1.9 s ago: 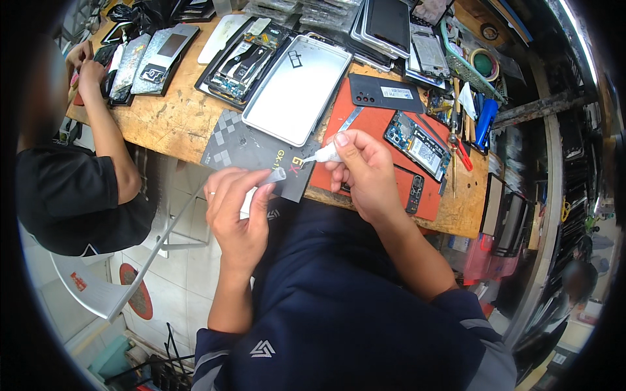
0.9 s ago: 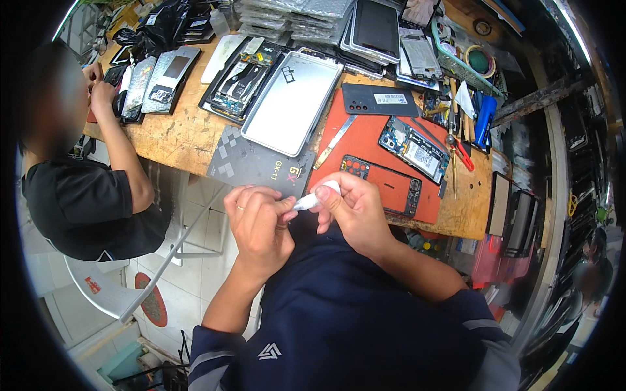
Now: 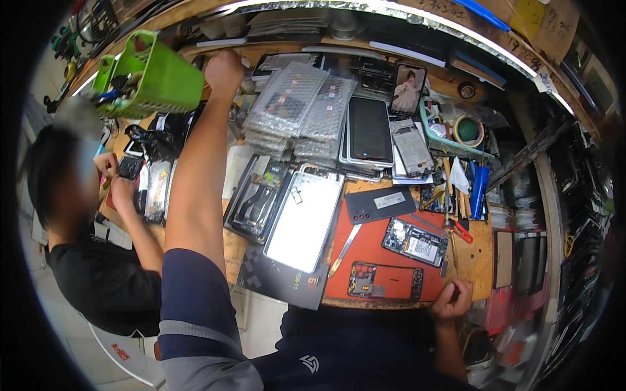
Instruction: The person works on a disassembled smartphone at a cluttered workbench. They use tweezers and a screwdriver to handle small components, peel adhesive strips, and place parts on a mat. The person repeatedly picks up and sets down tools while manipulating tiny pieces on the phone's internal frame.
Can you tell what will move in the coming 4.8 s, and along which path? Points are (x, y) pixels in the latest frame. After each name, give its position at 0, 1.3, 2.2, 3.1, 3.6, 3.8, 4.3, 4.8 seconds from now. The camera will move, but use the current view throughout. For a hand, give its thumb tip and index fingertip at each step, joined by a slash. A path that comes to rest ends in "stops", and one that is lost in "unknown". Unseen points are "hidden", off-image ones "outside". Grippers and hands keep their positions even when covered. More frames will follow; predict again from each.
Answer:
crumpled white tissue: (459, 177) (459, 177) (449, 161) (449, 152) (446, 151) (445, 151) (466, 138) (477, 157)
left hand: (239, 58)/(232, 59) (322, 302)/(324, 306) (361, 331)/(361, 331) (389, 283)/(391, 278) (313, 290)/(313, 291) (292, 291)/(291, 292) (264, 292)/(264, 286) (269, 287)/(267, 283)
right hand: (452, 285)/(454, 280) (474, 238)/(475, 234) (449, 177)/(453, 170) (446, 168)/(450, 162) (446, 165)/(452, 157) (441, 163)/(449, 156) (471, 149)/(477, 138) (448, 170)/(450, 161)

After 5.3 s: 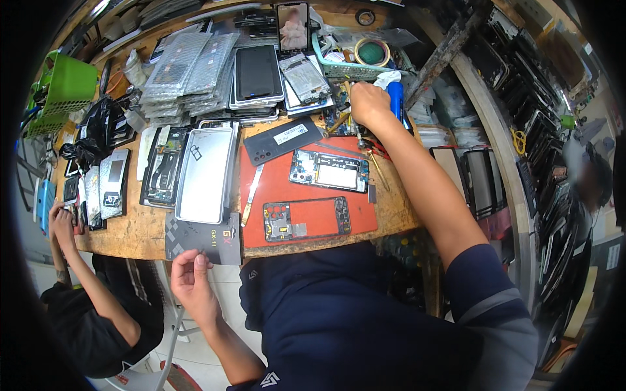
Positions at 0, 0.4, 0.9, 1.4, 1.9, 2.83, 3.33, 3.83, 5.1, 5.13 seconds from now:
metal tweezers: hidden hidden (355, 195) (282, 261) (275, 263) (275, 265) (282, 259) (275, 264) hidden hidden
left hand: (197, 255)/(195, 253) (205, 255)/(203, 256) (224, 253)/(219, 253) (225, 251)/(220, 248) (226, 252)/(221, 248) unknown
right hand: (356, 100)/(358, 99) (360, 102)/(367, 97) (340, 197)/(348, 192) (273, 259)/(268, 251) (268, 261)/(265, 254) (270, 264)/(263, 260) (272, 255)/(266, 247) (270, 262)/(266, 257) unknown

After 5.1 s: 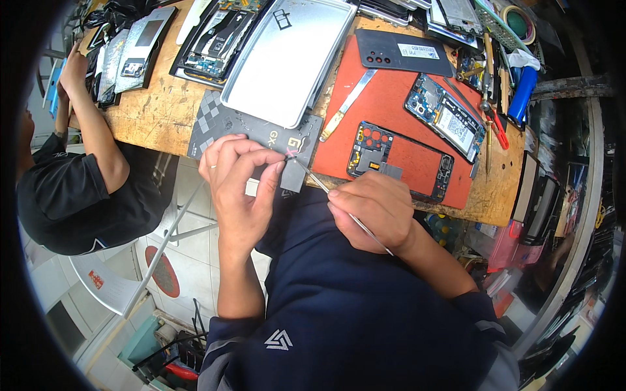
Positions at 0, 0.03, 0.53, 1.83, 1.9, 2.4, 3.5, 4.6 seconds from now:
metal tweezers: hidden hidden (345, 207) (340, 209) (340, 209) (338, 209) (431, 188) (418, 192)
tiny dark phone component: (289, 157) (289, 157) (288, 157) (287, 159) (287, 159) hidden (288, 159) (374, 190)

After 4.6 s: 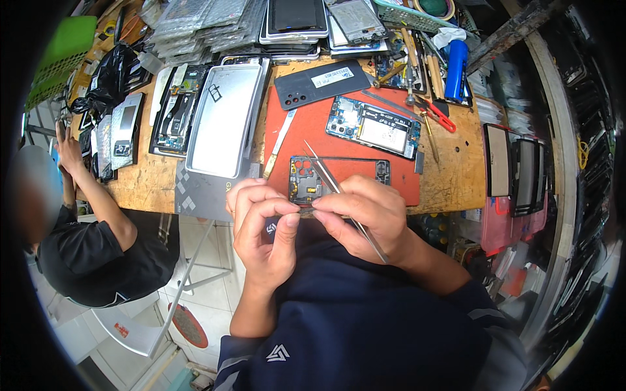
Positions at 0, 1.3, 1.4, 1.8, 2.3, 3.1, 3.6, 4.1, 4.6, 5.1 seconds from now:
metal tweezers: (345, 202) (334, 202) (336, 202) (341, 200) (352, 199) (325, 201) (322, 208) (335, 203) (322, 214) (322, 213)
tiny dark phone component: (305, 210) (250, 194) (250, 194) (241, 198) (247, 207) (284, 218) (290, 218) (291, 223) (296, 227) (297, 229)
left hand: (301, 210)/(292, 209) (244, 199)/(240, 198) (243, 199)/(239, 199) (238, 201)/(235, 200) (245, 208)/(239, 209) (277, 220)/(274, 218) (283, 222)/(281, 220) (280, 226)/(281, 226) (284, 227)/(286, 228) (282, 229)/(287, 230)
right hand: (321, 213)/(320, 203) (320, 207)/(313, 198) (321, 207)/(314, 198) (327, 206)/(320, 196) (337, 204)/(330, 196) (310, 216)/(300, 198) (320, 223)/(299, 212) (312, 219)/(311, 213) (311, 231)/(306, 224) (311, 237)/(308, 228)

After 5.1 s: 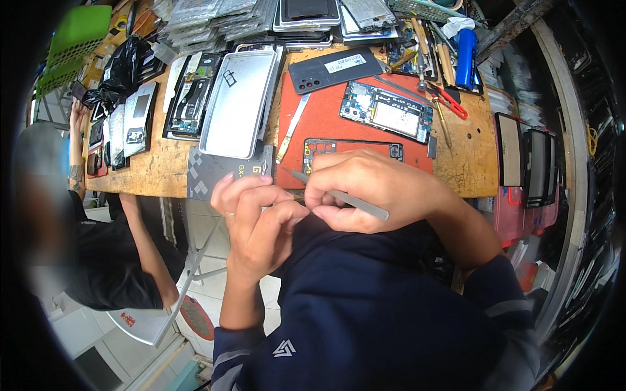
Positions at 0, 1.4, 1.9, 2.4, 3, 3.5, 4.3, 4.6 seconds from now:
metal tweezers: (335, 194) (363, 187) (371, 175) (369, 176) (373, 180) (391, 170) (522, 218) (517, 207)
tiny dark phone component: (310, 210) hidden (284, 206) (286, 207) (283, 206) hidden hidden hidden
left hand: (295, 211)/(299, 211) (276, 205)/(271, 209) (275, 199)/(275, 203) (278, 200)/(276, 206) (274, 200)/(272, 205) (272, 184)/(271, 187) (240, 131)/(241, 122) (183, 161)/(184, 157)
right hand: (324, 218)/(321, 209) (330, 184)/(314, 170) (336, 194)/(328, 184) (331, 194)/(325, 185) (333, 198)/(327, 187) (356, 179)/(352, 169) (507, 185)/(508, 172) (511, 205)/(513, 182)

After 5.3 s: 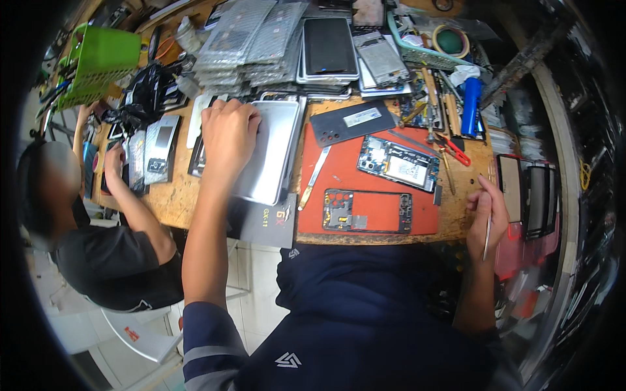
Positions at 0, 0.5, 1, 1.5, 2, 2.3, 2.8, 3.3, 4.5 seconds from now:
metal tweezers: (489, 215) (394, 23) (392, 23) (391, 21) (384, 21) (386, 21) (381, 77) (359, 217) (353, 228)
tiny dark phone component: hidden hidden hidden hidden hidden hidden hidden (288, 229) (314, 232)
left hand: (254, 119)/(252, 117) (257, 122)/(257, 120) (244, 127)/(244, 122) (245, 123)/(246, 117) (255, 121)/(254, 116) (237, 128)/(235, 124) (243, 219)/(241, 208) (283, 234)/(281, 220) (306, 239)/(305, 228)
right hand: (480, 191)/(476, 177) (381, 21)/(389, 10) (379, 17)/(383, 13) (381, 15)/(387, 9) (379, 15)/(384, 8) (381, 13)/(385, 7) (402, 6)/outside (331, 219)/(324, 213) (322, 233)/(319, 222)

